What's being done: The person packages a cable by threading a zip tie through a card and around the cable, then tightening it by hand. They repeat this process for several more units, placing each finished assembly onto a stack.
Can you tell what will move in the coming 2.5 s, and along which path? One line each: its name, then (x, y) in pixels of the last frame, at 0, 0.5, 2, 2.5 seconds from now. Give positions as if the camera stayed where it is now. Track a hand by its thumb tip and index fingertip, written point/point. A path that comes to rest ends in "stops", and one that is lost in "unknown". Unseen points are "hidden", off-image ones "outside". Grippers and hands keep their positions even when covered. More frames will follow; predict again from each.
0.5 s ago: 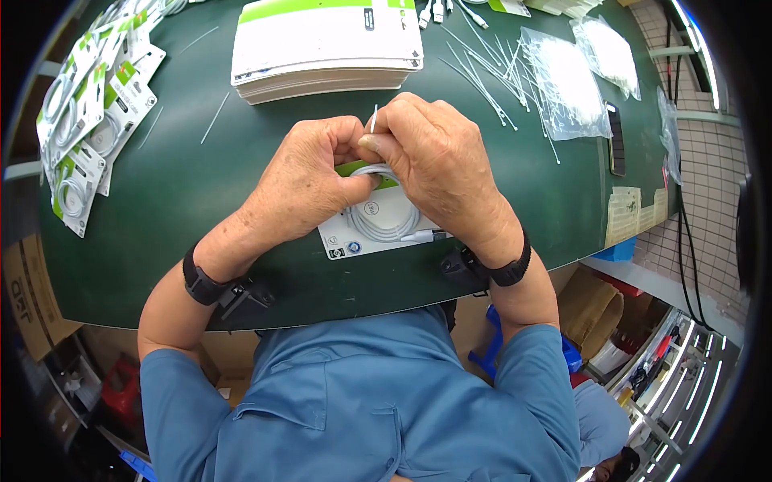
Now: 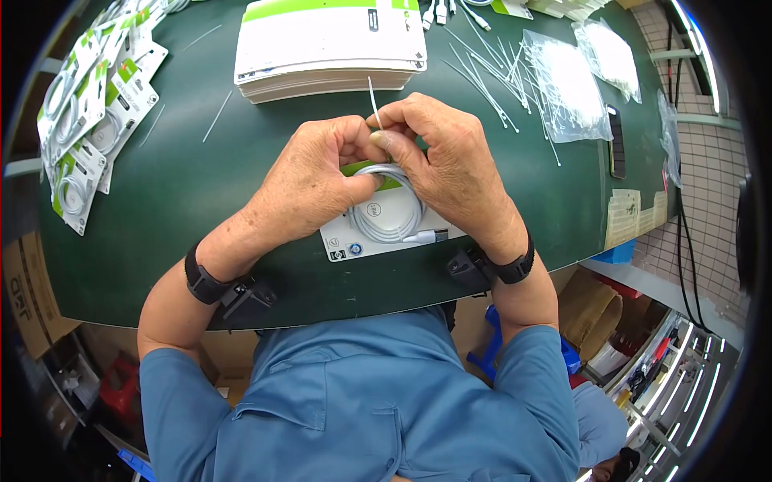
white zip tie: (376, 113) (373, 162) (405, 182) (405, 212)
left hand: (371, 181)/(372, 169) (370, 179)/(371, 162) (376, 191)/(393, 171) (395, 186)/(394, 175)
right hand: (382, 136)/(379, 120) (385, 160)/(367, 144) (395, 175)/(376, 162) (412, 200)/(382, 190)

